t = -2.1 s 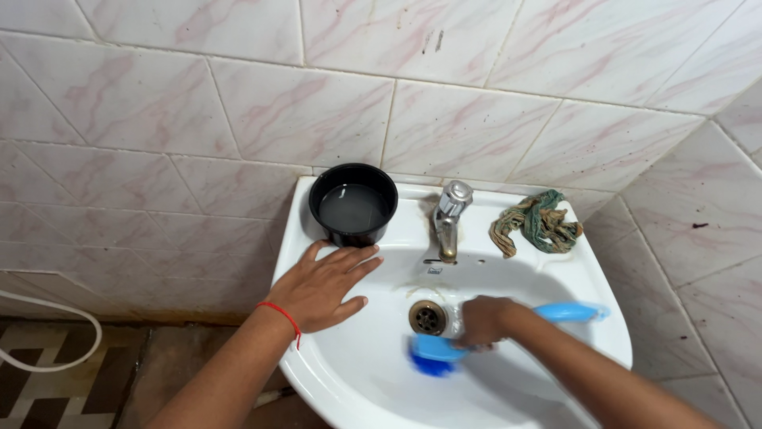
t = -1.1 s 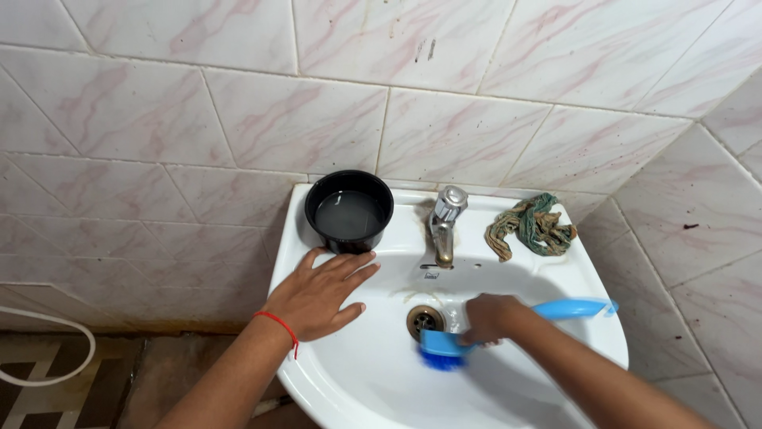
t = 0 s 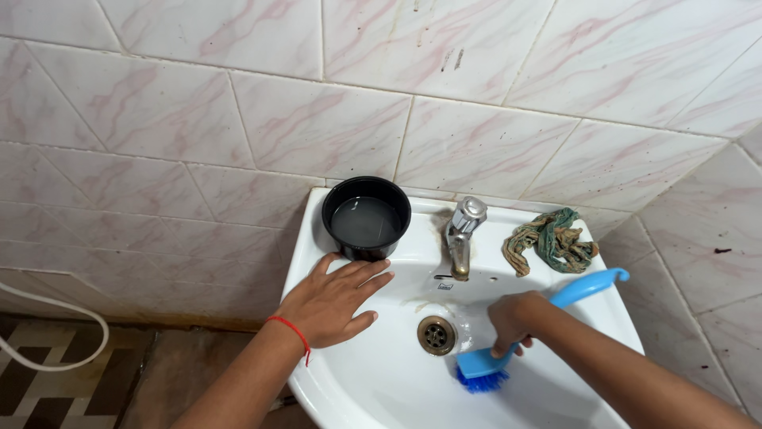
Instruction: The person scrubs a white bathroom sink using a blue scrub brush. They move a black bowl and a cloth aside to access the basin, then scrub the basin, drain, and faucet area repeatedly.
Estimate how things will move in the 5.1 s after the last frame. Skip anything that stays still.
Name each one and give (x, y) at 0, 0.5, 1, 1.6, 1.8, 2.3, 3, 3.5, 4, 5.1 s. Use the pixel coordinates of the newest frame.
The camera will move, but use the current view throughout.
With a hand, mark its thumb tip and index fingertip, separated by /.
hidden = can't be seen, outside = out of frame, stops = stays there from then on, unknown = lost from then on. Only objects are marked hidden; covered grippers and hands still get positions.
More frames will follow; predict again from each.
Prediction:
blue scrub brush: (529, 319) (525, 316) (487, 303) (468, 317) (491, 333) (506, 328) (455, 339) (455, 342) (555, 332) (467, 386)
right hand: (495, 364)/(519, 357) (484, 352)/(481, 330) (451, 347)/(477, 340) (425, 340)/(452, 334) (459, 360)/(485, 358) (467, 358)/(494, 356) (415, 342)/(442, 352) (413, 348)/(443, 359) (523, 347)/(533, 341) (439, 394)/(460, 410)

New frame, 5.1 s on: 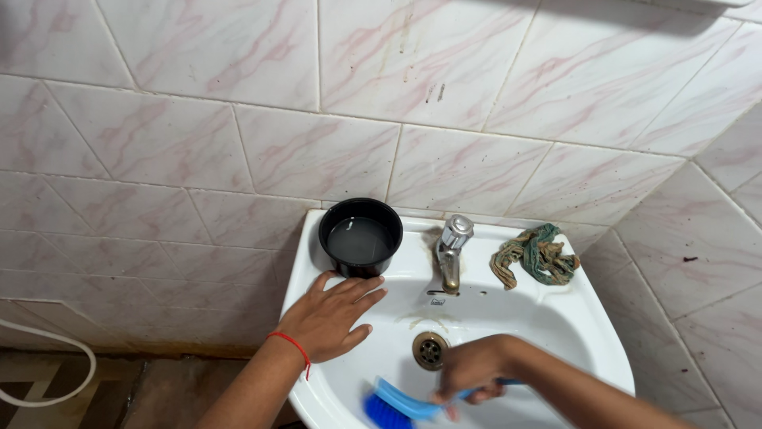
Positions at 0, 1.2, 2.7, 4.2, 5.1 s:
blue scrub brush: (462, 393) (531, 385) (493, 408) (507, 324) (453, 377)
left hand: (368, 327)/(380, 290) (368, 327)/(381, 290) (364, 338)/(380, 294) (516, 373)/(506, 352) (464, 379)/(455, 384)
right hand: (435, 403)/(457, 418) (508, 422)/(529, 417) outside (505, 316)/(491, 318) (567, 349)/(577, 323)

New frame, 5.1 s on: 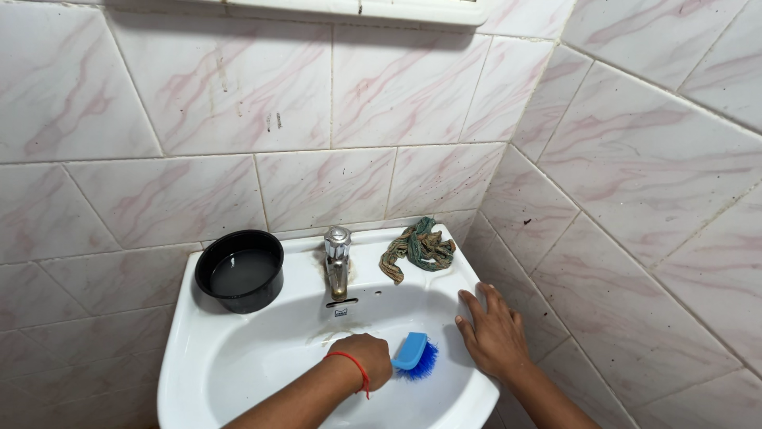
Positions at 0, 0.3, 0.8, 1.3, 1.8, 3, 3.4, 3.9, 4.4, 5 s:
blue scrub brush: (363, 373) (341, 388) (361, 379) (383, 346) (416, 352) (410, 343) (387, 342) (338, 309) (351, 293) (381, 259)
green and brown cloth: (419, 248) (419, 248) (419, 248) (419, 248) (419, 248) (419, 248) (419, 248) (412, 253) (383, 381) (384, 339)
left hand: (372, 372)/(367, 379) (361, 388)/(345, 405) (377, 384)/(366, 399) (404, 336)/(394, 344) (436, 335)/(430, 337) (431, 346)/(422, 351) (414, 341)/(394, 347) (367, 307)/(342, 319) (377, 287)/(355, 298) (390, 262)/(388, 260)
right hand: (458, 318)/(465, 293) (455, 318)/(464, 292) (460, 316)/(465, 292) (489, 301)/(495, 281) (504, 301)/(509, 285) (489, 302)/(497, 277) (439, 293)/(451, 241) (430, 289)/(427, 278) (410, 356)/(408, 346) (444, 274)/(451, 260)

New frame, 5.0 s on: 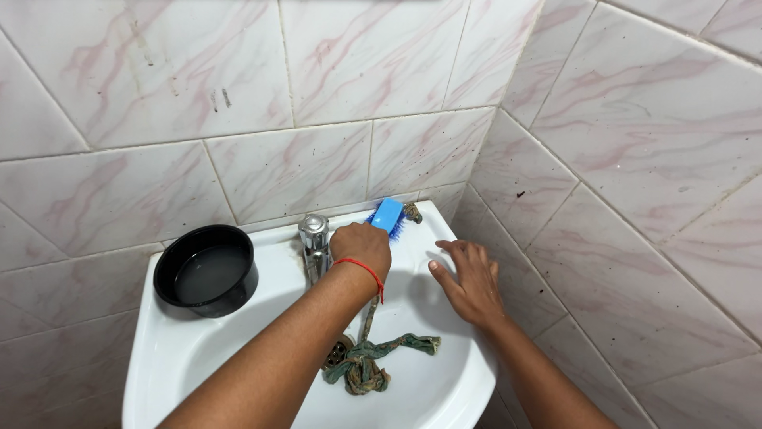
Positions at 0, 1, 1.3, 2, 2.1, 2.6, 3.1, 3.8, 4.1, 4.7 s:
blue scrub brush: (363, 253) (340, 254) (347, 246) (323, 252) (331, 249) (402, 245) (389, 247) (433, 274) (479, 237) (419, 257)
left hand: (372, 255)/(371, 252) (347, 276)/(346, 265) (359, 259)/(356, 249) (323, 258)/(326, 255) (338, 260)/(337, 254) (410, 253)/(408, 249) (400, 258)/(400, 250) (412, 245)/(415, 254) (328, 218)/(329, 210) (323, 218)/(330, 220)
right hand: (432, 264)/(440, 247) (433, 262)/(436, 245) (430, 261)/(440, 241) (399, 278)/(398, 264) (422, 265)/(430, 238) (438, 246)/(447, 221) (438, 248)/(450, 224) (424, 260)/(422, 251) (453, 234)/(454, 236) (392, 260)/(392, 261)

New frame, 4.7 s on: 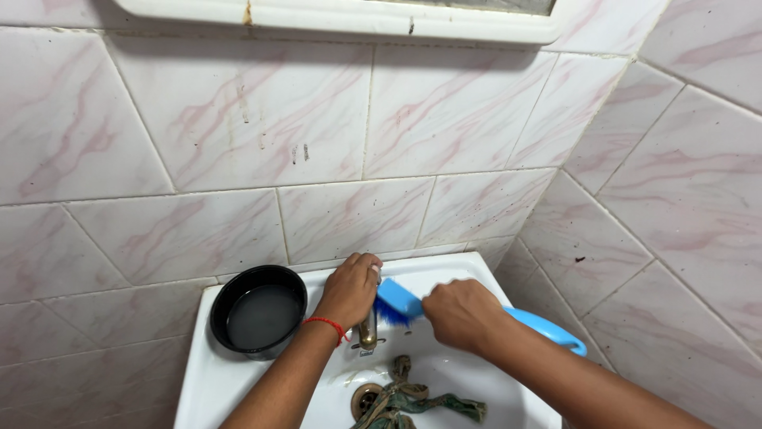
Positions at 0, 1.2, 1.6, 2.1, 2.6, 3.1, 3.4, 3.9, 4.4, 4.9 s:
blue scrub brush: (470, 317) (461, 329) (464, 283) (492, 302) (436, 322) (434, 317) (474, 271) (467, 277) (388, 366) (328, 345)
left hand: (374, 268)/(379, 268) (371, 270)/(380, 271) (331, 247)/(362, 254) (372, 281)/(358, 269) (374, 293)/(351, 266) (369, 297)/(349, 257) (354, 292)/(343, 256) (353, 293)/(343, 261) (382, 393)/(386, 382) (343, 334)/(337, 319)
right hand: (442, 317)/(441, 317) (426, 338)/(405, 331) (417, 286)/(409, 275) (468, 298)/(468, 292) (432, 310)/(433, 295) (416, 311)/(409, 292) (443, 278)/(425, 268) (451, 284)/(425, 275) (390, 382)/(385, 348) (343, 253)/(344, 235)

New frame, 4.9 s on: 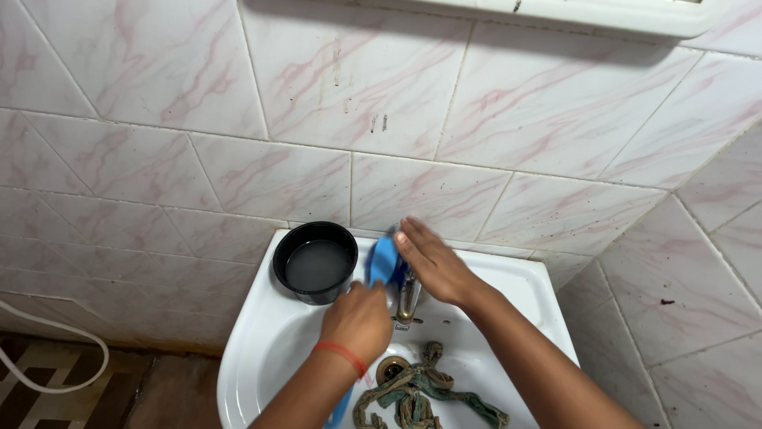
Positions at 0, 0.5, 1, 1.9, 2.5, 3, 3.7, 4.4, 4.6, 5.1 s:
blue scrub brush: (363, 319) (364, 316) (368, 336) (476, 317) (467, 323) (448, 390) (511, 359) (429, 322) (372, 344) (312, 307)
black bowl: (316, 262) (316, 262) (316, 262) (312, 270) (329, 300) (365, 378) (374, 389) stops
left hand: (379, 314)/(378, 297) (388, 311)/(384, 312) (389, 337)/(382, 335) (346, 285)/(348, 266) (292, 305)/(306, 259) (330, 368)/(360, 325) (344, 321)/(348, 328) (377, 326)/(392, 339) (374, 320)/(389, 339) (328, 307)/(316, 288)
right hand: (397, 239)/(405, 220) (395, 259)/(407, 236) (403, 254)/(411, 237) (460, 319)/(453, 308) (440, 324)/(430, 307) (431, 387)/(429, 391) (479, 337)/(470, 333) (422, 315)/(420, 288) (375, 334)/(374, 328) (394, 276)/(400, 249)

